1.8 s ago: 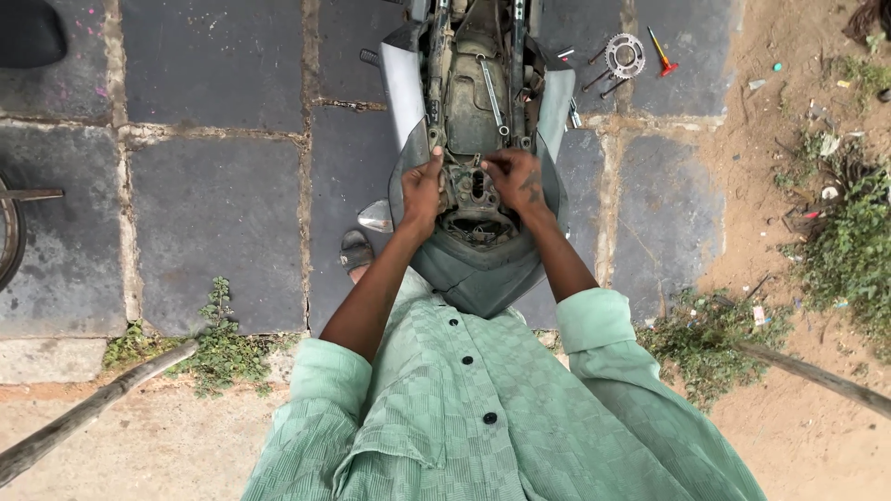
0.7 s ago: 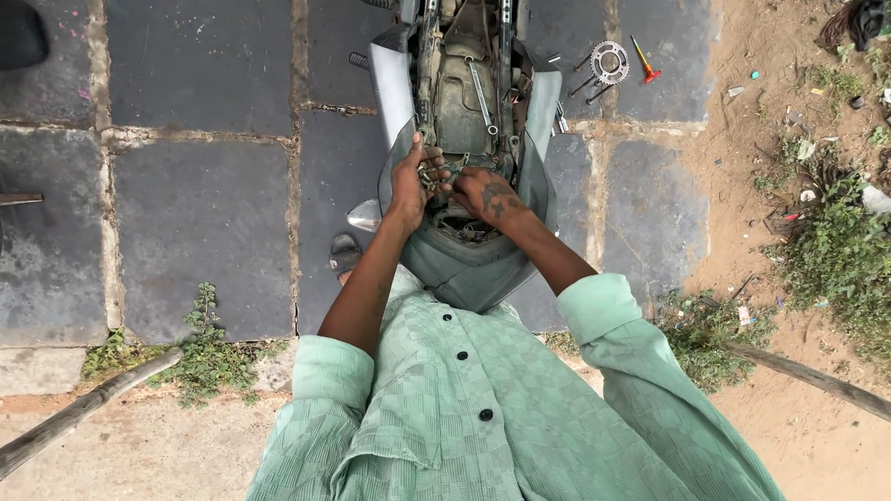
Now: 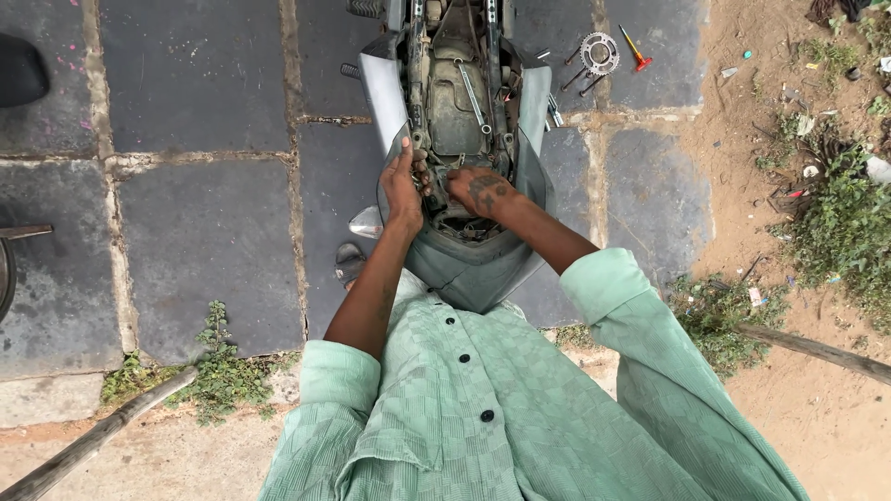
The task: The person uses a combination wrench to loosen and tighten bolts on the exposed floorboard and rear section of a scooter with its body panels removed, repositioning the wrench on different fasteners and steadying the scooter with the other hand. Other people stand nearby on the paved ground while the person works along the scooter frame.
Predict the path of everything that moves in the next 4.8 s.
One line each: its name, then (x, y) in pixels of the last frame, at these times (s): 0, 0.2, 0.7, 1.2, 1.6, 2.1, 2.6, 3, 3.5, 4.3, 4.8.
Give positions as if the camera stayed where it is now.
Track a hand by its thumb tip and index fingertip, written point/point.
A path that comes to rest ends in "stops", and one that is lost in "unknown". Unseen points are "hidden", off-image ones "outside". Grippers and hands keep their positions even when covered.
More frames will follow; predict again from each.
left hand: (403, 140)/(424, 159) (417, 164)/(413, 175) (432, 223)/(404, 245) (433, 224)/(410, 247) (433, 223)/(413, 247) (435, 224)/(415, 250) (434, 224)/(408, 241) (436, 225)/(401, 244) (437, 225)/(401, 242) (434, 198)/(425, 191) (464, 188)/(467, 187)
right hand: (464, 193)/(459, 196) (450, 196)/(462, 193) (459, 189)/(465, 185) (460, 192)/(474, 187) (464, 187)/(463, 181) (462, 190)/(474, 187) (471, 189)/(469, 188) (464, 201)/(459, 187) (454, 200)/(460, 201) (465, 185)/(464, 178) (499, 190)/(498, 185)

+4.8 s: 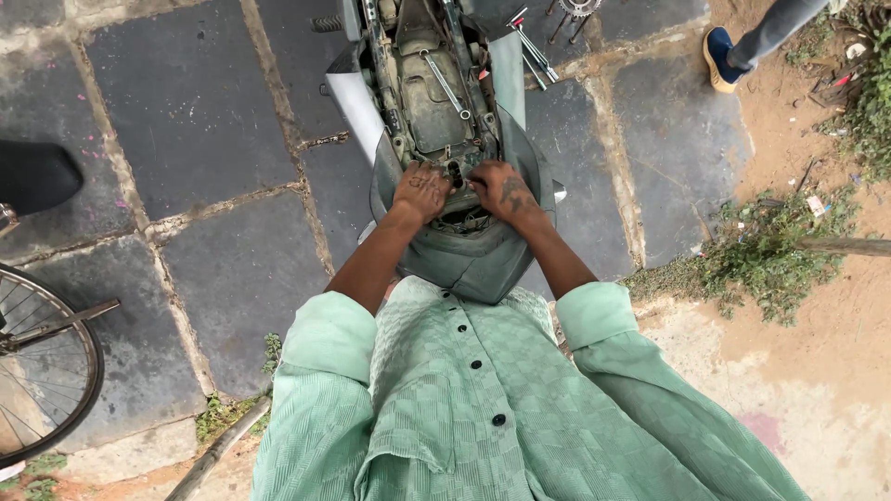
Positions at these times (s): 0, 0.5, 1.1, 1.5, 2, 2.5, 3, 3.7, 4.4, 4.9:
left hand: (442, 189)/(447, 186) (447, 191)/(444, 185) (439, 194)/(438, 194) (447, 191)/(441, 194) (440, 196)/(438, 195) (441, 197)/(437, 201) (446, 189)/(439, 203) (458, 183)/(445, 188) (457, 191)/(451, 192) (462, 195)/(450, 191)

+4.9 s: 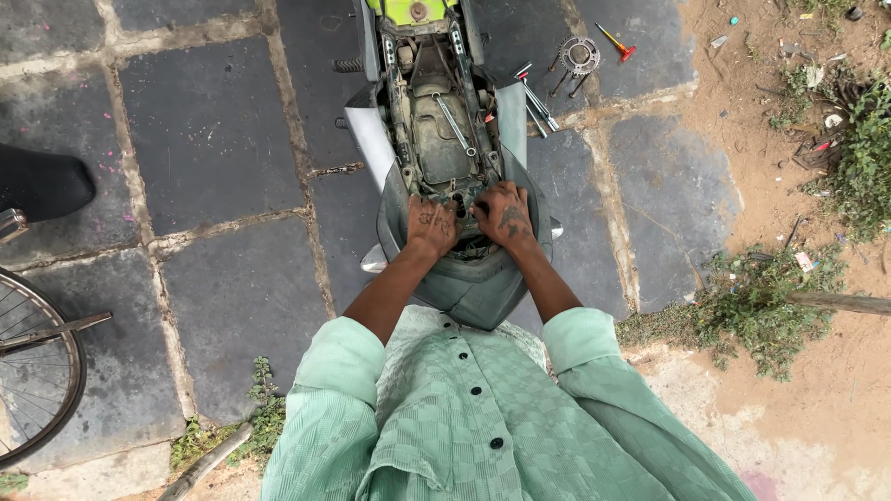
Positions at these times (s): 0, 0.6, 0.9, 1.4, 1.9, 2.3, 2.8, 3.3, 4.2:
handful of small metal bolts: hidden hidden hidden hidden hidden hidden hidden (419, 219) (487, 243)
left hand: (456, 224)/(445, 219) (449, 225)/(440, 229) (456, 224)/(441, 221) (458, 225)/(444, 218) (451, 224)/(442, 225) (452, 220)/(441, 225) (448, 206)/(440, 207) (397, 194)/(426, 195) (478, 234)/(475, 213)
right hand: (472, 211)/(477, 206) (473, 213)/(478, 207) (472, 215)/(478, 208) (472, 214)/(478, 207) (472, 215)/(479, 209) (472, 215)/(479, 208) (472, 214)/(479, 206) (479, 212)/(483, 203) (504, 236)/(500, 215)

